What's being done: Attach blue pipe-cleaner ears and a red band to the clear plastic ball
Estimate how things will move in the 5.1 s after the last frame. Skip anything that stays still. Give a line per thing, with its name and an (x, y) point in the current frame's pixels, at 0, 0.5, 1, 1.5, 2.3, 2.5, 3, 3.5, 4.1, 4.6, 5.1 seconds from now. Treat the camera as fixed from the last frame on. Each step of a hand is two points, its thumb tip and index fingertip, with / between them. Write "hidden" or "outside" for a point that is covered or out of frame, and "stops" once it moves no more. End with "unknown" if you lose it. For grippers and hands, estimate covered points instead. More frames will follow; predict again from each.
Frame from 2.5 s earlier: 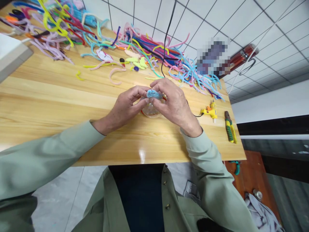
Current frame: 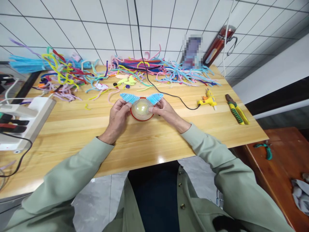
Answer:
blue pipe-cleaner ear: (129, 98) (130, 98) (130, 99) (130, 99) (129, 100) (130, 100) (132, 102) (130, 102) (130, 104) (131, 102) (126, 100)
left hand: (132, 103)/(128, 105) (132, 103)/(128, 105) (132, 105)/(128, 105) (132, 104)/(130, 102) (144, 113)/(135, 100) (146, 115)/(136, 100) (146, 116)/(138, 101) (134, 103)/(131, 103) (137, 103)/(134, 105) (149, 120)/(140, 99) (146, 113)/(138, 99)
right hand: (146, 110)/(150, 99) (147, 110)/(150, 100) (147, 110)/(150, 99) (147, 110)/(150, 100) (147, 111)/(150, 100) (147, 111)/(150, 100) (145, 114)/(146, 104) (145, 112)/(147, 100) (145, 115)/(146, 97) (146, 112)/(146, 97) (152, 103)/(149, 95)

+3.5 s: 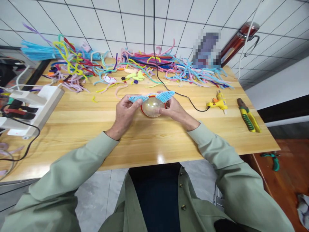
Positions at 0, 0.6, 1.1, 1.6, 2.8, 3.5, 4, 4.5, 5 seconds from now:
clear plastic ball with red band: (152, 107) (151, 109) (152, 107) (150, 105) (151, 108) (160, 97) (154, 104) (151, 110) (152, 111)
blue pipe-cleaner ear: (138, 99) (138, 101) (139, 98) (134, 96) (140, 99) (152, 81) (143, 92) (151, 101) (156, 107)
left hand: (142, 100)/(139, 100) (145, 100)/(142, 102) (156, 119)/(148, 96) (155, 111)/(146, 96) (159, 117)/(150, 97) (139, 99)/(139, 100) (155, 116)/(145, 96) (159, 121)/(153, 98) (159, 123)/(155, 98)
right hand: (153, 110)/(155, 98) (153, 113)/(154, 95) (154, 110)/(154, 95) (161, 101)/(158, 93) (163, 100)/(164, 95) (163, 101)/(165, 89) (156, 110)/(158, 95) (150, 106)/(148, 102) (151, 110)/(151, 110)

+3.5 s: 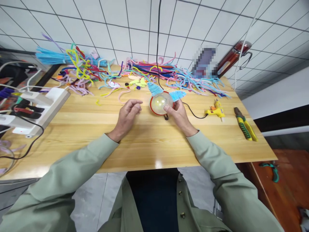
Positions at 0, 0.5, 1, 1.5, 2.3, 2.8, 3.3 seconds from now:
clear plastic ball with red band: (161, 103) (155, 109) (152, 114) (153, 115) (151, 117) (153, 118) (154, 116)
blue pipe-cleaner ear: (154, 88) (145, 97) (153, 106) (157, 112) (155, 108) (156, 109) (162, 120)
left hand: (141, 104)/(141, 104) (156, 121)/(147, 101) (159, 126)/(154, 103) (159, 127)/(156, 103) (148, 113)/(155, 103) (149, 114)/(156, 104) (151, 117)/(159, 106)
right hand: (163, 106)/(166, 95) (157, 115)/(159, 101) (151, 111)/(150, 107) (153, 114)/(152, 114) (156, 113)/(155, 106) (155, 117)/(154, 107) (159, 119)/(157, 119)

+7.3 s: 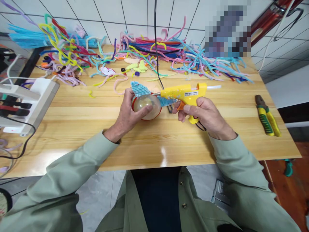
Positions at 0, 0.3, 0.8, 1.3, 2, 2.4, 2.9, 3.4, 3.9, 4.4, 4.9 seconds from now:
blue pipe-cleaner ear: (140, 90) (141, 89) (134, 92) (136, 92) (145, 91) (146, 88) (143, 85) stops
yellow hot glue gun: (187, 95) (185, 96) (183, 95) (181, 95) (182, 97) stops
left hand: (152, 108)/(142, 93) (154, 107)/(143, 93) (149, 104)/(140, 92) (152, 103)/(143, 90) (159, 111)/(141, 87) (157, 115)/(137, 93) (158, 111)/(150, 88) stops
right hand: (178, 108)/(178, 111) (175, 110)/(177, 113) (175, 108)/(173, 109) (176, 106)/(172, 106) (175, 108)/(179, 116) (174, 107)/(176, 114) (175, 108)/(175, 114) (173, 107)/(171, 109) stops

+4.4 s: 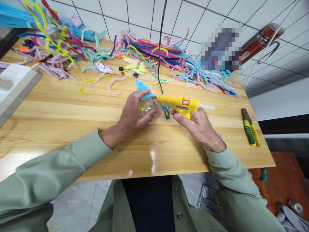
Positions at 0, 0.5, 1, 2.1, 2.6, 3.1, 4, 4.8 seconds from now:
yellow hot glue gun: (181, 104) (180, 105) (180, 106) (178, 109) (176, 111) (183, 109) (169, 114) (213, 103)
right hand: (172, 114)/(169, 116) (173, 115)/(171, 116) (173, 116)/(171, 117) (173, 118)/(171, 115) (172, 119)/(171, 117) (175, 118)/(172, 116) (166, 121)/(162, 117) (192, 113)/(187, 115)

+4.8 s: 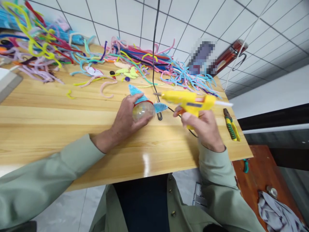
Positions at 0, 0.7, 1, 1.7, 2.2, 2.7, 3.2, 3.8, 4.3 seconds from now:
blue pipe-cleaner ear: (137, 93) (136, 94) (140, 95) (144, 99) (143, 98) (142, 93) (140, 95) (143, 93) (144, 92)
yellow hot glue gun: (191, 102) (212, 109) (199, 116) stops
left hand: (151, 117)/(143, 95) (150, 118)/(142, 96) (151, 118)/(145, 98) (154, 121)/(142, 90) (155, 123)/(139, 89) (156, 121)/(134, 86) (156, 121)/(138, 89) (154, 121)/(144, 107) (154, 120)/(143, 106)
right hand: (180, 113)/(176, 115) (213, 104)/(212, 106) (211, 116)/(213, 113) (144, 102)/(137, 91) (138, 103)/(139, 94) (139, 103)/(147, 99) (137, 102)/(143, 98) (143, 102)/(147, 98) (144, 100)/(150, 95)

